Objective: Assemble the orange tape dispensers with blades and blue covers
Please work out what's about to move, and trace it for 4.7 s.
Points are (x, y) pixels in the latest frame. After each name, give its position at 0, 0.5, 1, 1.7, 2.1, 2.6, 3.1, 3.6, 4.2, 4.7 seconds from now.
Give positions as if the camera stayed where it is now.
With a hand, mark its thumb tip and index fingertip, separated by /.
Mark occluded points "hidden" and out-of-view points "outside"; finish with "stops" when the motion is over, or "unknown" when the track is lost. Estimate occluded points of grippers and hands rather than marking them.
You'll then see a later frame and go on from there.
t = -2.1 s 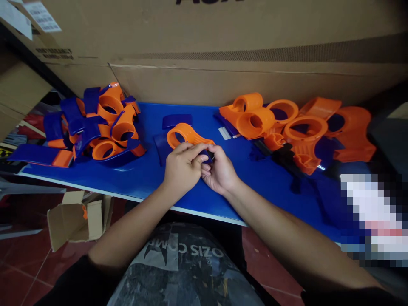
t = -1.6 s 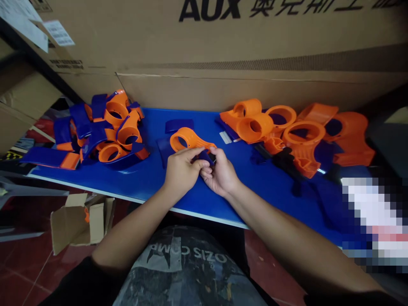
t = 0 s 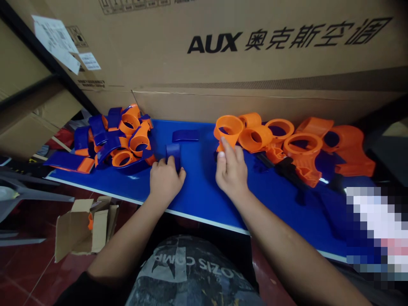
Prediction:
orange tape dispenser body: (228, 136) (224, 133) (219, 141) (213, 152) (205, 143) (201, 146) (210, 137) (220, 132) (212, 141) (208, 143)
curved blue cover: (173, 155) (175, 156) (185, 156) (200, 141) (214, 142) (224, 142) (221, 143) (209, 146) (187, 139) (186, 140)
left hand: (181, 167)/(172, 158) (180, 169)/(173, 156) (172, 160)/(181, 159) (188, 152)/(191, 153) (208, 163)/(205, 151) (193, 153)/(190, 148) (209, 160)/(205, 158) (217, 162)/(209, 150) (192, 145)/(195, 151) (192, 148)/(195, 145)
right hand: (221, 154)/(222, 137) (212, 158)/(214, 140) unknown

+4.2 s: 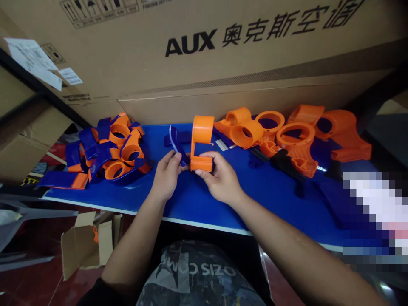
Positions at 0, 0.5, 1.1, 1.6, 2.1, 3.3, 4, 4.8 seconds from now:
orange tape dispenser body: (201, 143) (198, 145) (202, 144) (209, 147) (219, 138) (201, 145) (201, 146) (192, 153)
curved blue cover: (176, 144) (174, 146) (188, 146) (193, 147) (201, 143) (189, 147) (188, 151) (172, 144)
left hand: (181, 150)/(185, 155) (180, 153)/(184, 149) (196, 160)/(186, 146) (203, 161)/(185, 146) (208, 166)/(192, 146) (203, 163)/(202, 155) (194, 172)/(187, 149) (190, 168)/(190, 158)
right hand: (195, 169)/(200, 158) (195, 172)/(199, 162) (200, 175)/(196, 170) (198, 175)/(205, 179) (202, 171)/(206, 171) (196, 173)/(206, 155) (197, 176)/(202, 160) (197, 173)/(199, 161)

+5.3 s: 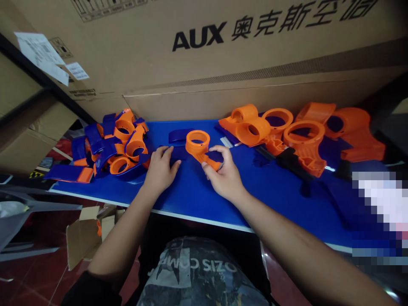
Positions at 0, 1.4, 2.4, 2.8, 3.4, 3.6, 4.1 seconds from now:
orange tape dispenser body: hidden (196, 148) (213, 158) (213, 158) (219, 159) (219, 160) (218, 162)
curved blue cover: (177, 155) hidden (198, 151) (199, 150) (204, 150) (203, 151) (201, 154)
left hand: (179, 161)/(175, 146) (198, 167)/(196, 166) (198, 161)/(198, 162) (208, 159)/(204, 163) (213, 160)/(210, 169) (212, 161)/(209, 169) (221, 166)/(211, 170)

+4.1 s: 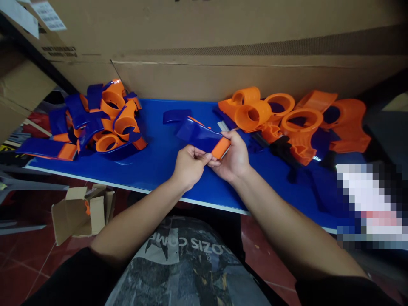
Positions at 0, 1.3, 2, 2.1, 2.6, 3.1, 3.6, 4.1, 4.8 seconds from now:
orange tape dispenser body: (215, 144) (208, 146) (147, 107) (146, 109) (142, 109) stops
curved blue cover: (198, 136) (201, 147) (166, 119) (161, 116) (141, 100) stops
orange tape dispenser body: (248, 115) (248, 115) (248, 115) (248, 115) (248, 115) (247, 110) (230, 149) (242, 138) (211, 171)
left hand: (217, 149)/(206, 152) (197, 159)/(215, 130) (165, 96)/(154, 94) (165, 95)/(154, 92) (194, 127)/(195, 101) (242, 97)/(248, 99) (207, 155)/(229, 142) (228, 126)/(220, 120) (189, 146)/(185, 148)
right hand: (222, 130)/(217, 139) (229, 120)/(206, 145) (217, 124)/(200, 134) (215, 126)/(200, 135) (219, 133)/(223, 129) (269, 130)/(293, 120) (223, 135)/(220, 134) (265, 113)/(249, 116) (211, 135)/(195, 147)

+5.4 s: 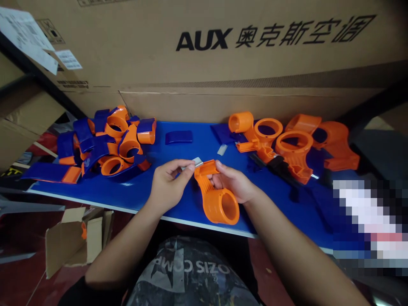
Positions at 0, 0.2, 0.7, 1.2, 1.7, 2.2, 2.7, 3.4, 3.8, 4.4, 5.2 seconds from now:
small metal blade: (194, 163) (200, 162) (202, 165) (207, 156) (212, 155) (209, 161) (208, 161) (208, 161) hidden hidden hidden
black plastic blade holder: hidden hidden hidden hidden hidden hidden hidden hidden (276, 162) (252, 145) (208, 159)
black plastic blade holder: hidden hidden hidden hidden hidden hidden hidden hidden hidden (298, 189) (282, 201)
left hand: (194, 167)/(196, 164) (199, 170)/(205, 158) (208, 167)/(207, 165) (203, 153)/(208, 155) (208, 153)/(210, 156) (204, 161)/(209, 158) (207, 163)/(206, 161) (209, 160)/(212, 155) (265, 154)/(269, 158) (242, 146)/(252, 144) (212, 165)/(207, 161)
right hand: (213, 159)/(201, 171) (214, 157)/(202, 168) (215, 156)/(200, 164) (215, 154)/(199, 164) (217, 151)/(201, 162) (216, 152)/(199, 163) (212, 154)/(199, 167) (209, 157)/(205, 165) unknown

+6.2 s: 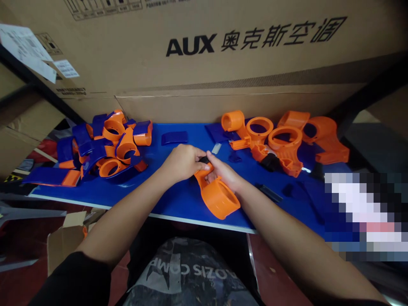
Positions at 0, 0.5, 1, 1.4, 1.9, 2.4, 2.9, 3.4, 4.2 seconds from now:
orange tape dispenser body: (215, 190) (216, 191) (214, 191) (215, 191) (217, 193) (213, 192) (208, 191) (199, 187) (201, 196)
small blue side cap: (235, 158) (235, 158) (235, 158) (235, 158) (218, 146) (203, 136) (188, 164) (189, 162) (202, 160)
left hand: (208, 164)/(206, 162) (206, 165)/(208, 160) (206, 167)/(203, 163) (228, 135)/(221, 137) (234, 165)/(237, 159) (207, 142)/(193, 142) (198, 166)/(195, 155) (186, 163)/(190, 155) (201, 168)/(201, 167)

